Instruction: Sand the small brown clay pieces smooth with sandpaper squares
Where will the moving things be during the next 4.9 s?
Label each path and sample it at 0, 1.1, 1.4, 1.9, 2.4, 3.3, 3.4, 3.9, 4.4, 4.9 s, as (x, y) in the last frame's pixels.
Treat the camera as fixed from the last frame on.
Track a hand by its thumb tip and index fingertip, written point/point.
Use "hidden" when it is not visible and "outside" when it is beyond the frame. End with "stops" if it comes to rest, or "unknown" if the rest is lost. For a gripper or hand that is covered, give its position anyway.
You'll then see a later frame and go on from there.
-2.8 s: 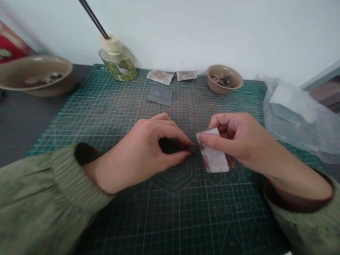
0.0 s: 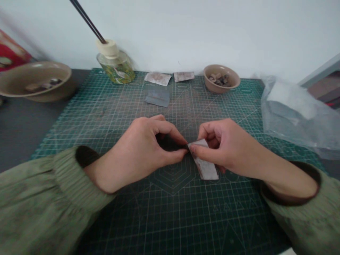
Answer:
white sandpaper square: (204, 160) (203, 153) (206, 156) (207, 158) (208, 141) stops
small brown clay piece: (186, 147) (185, 143) (187, 145) (188, 147) (192, 140) (192, 135) stops
left hand: (183, 149)/(186, 147) (186, 148)/(189, 147) (186, 148)/(191, 146) (186, 150)/(190, 150) (190, 145)/(196, 142) (186, 142)/(190, 128) (186, 144)/(190, 127) (188, 146)/(190, 130) stops
right hand: (191, 155)/(204, 152) (188, 148)/(204, 145) (188, 149)/(206, 146) (188, 152)/(206, 147) (195, 128)/(202, 128) (196, 149)/(198, 130) (197, 149)/(200, 130) (198, 152)/(200, 127) (198, 152)/(200, 126) (197, 148)/(200, 127)

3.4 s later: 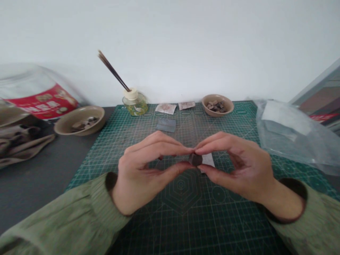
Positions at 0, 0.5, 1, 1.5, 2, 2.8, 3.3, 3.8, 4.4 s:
white sandpaper square: (207, 160) (207, 160) (207, 160) (207, 160) (207, 160) (207, 163) (200, 160) (198, 162) (204, 164)
small brown clay piece: (195, 159) (197, 161) (196, 161) (197, 160) (195, 155) (209, 142) (210, 146) (211, 144) (212, 142)
left hand: (191, 166)/(193, 154) (192, 168)/(193, 157) (192, 167)/(192, 158) (190, 167)/(191, 157) (190, 162)/(191, 153) (211, 182)/(212, 152) (207, 181)/(207, 145) (197, 162)/(196, 150) (197, 156)/(192, 155)
right hand: (199, 171)/(199, 157) (201, 173)/(199, 155) (201, 173)/(199, 154) (199, 169)/(200, 155) (199, 163)/(198, 151) (212, 146)/(206, 138) (213, 150)/(205, 141) (213, 147)/(205, 139) (215, 146)/(207, 137)

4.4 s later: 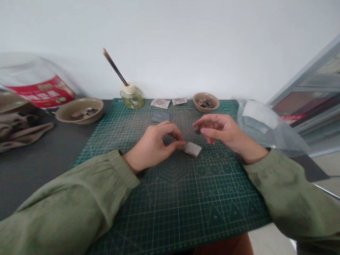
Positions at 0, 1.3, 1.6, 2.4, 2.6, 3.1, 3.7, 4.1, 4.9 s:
white sandpaper square: (191, 149) (183, 142) stops
small brown clay piece: (197, 130) (188, 144) (188, 140) (189, 148) (189, 149) (189, 147) stops
left hand: (185, 142)/(181, 141) (180, 151)/(185, 144) (185, 152)/(184, 138) (186, 155)/(186, 145) (186, 155)/(186, 146) (186, 153)/(184, 143) (181, 150)/(184, 140) stops
right hand: (199, 132)/(194, 126) (191, 147)/(186, 145) (190, 142)/(185, 138) (191, 157)/(189, 144) (192, 157)/(189, 144) (191, 154)/(187, 142) (192, 147)/(186, 146) stops

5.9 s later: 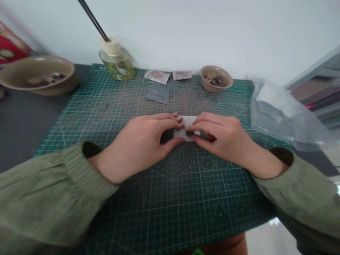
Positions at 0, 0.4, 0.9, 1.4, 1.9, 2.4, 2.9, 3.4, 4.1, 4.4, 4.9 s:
small brown clay piece: (190, 132) (185, 132) (191, 133) (188, 132) (182, 133) (194, 119) (197, 134) (198, 140) (201, 141) (200, 141) (192, 131)
left hand: (181, 139)/(184, 124) (181, 138)/(184, 127) (182, 140)/(185, 127) (182, 139)/(184, 127) (181, 139)/(183, 128) (189, 135)/(189, 111) (190, 143)/(195, 129) unknown
right hand: (191, 135)/(187, 134) (190, 135)/(185, 134) (192, 134)/(187, 133) (191, 135)/(186, 134) (189, 136)/(185, 135) (195, 128)/(192, 115) (196, 150)/(197, 127) (197, 154)/(197, 131) (199, 157)/(199, 133) (199, 154)/(197, 132) (196, 133)/(192, 131)

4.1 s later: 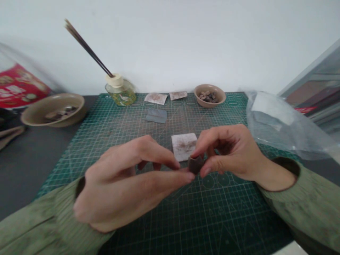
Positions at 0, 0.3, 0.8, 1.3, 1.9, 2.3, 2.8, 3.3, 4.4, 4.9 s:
small brown clay piece: (195, 164) (195, 164) (191, 148) (191, 150) (187, 150) (192, 152) (190, 151) (185, 150) (190, 140) (192, 155)
left hand: (194, 180)/(187, 179) (186, 178)/(184, 173) (181, 159)/(185, 141) (182, 158)/(186, 141) (184, 158)/(187, 142) (184, 158)/(186, 143) (184, 159)/(186, 143) (184, 159)/(186, 143) (186, 154)/(186, 133) (188, 165)/(188, 152)
right hand: (196, 179)/(194, 156) (196, 176)/(192, 155) (195, 150)/(191, 149) (195, 152)/(191, 151) (192, 153)/(188, 152) (191, 154)/(187, 153) (190, 153)/(187, 152) (190, 154)/(187, 153) (191, 147)/(188, 134) (192, 168)/(193, 148)

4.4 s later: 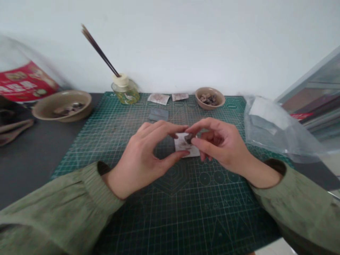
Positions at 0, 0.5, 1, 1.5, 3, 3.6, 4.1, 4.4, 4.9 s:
small brown clay piece: (189, 138) (190, 152) (194, 156) (194, 158) (193, 158) (191, 140) (190, 147) stops
left hand: (184, 151)/(186, 132) (187, 161)/(187, 149) (188, 167)/(190, 154) (190, 170)/(191, 155) (190, 172)/(187, 159) (176, 153)/(184, 137) (181, 155)/(186, 142) stops
right hand: (189, 145)/(187, 133) (190, 164)/(192, 146) (193, 168)/(194, 148) (192, 171)/(194, 150) (192, 169)/(192, 151) (194, 144)/(189, 139) (194, 149)/(189, 148) stops

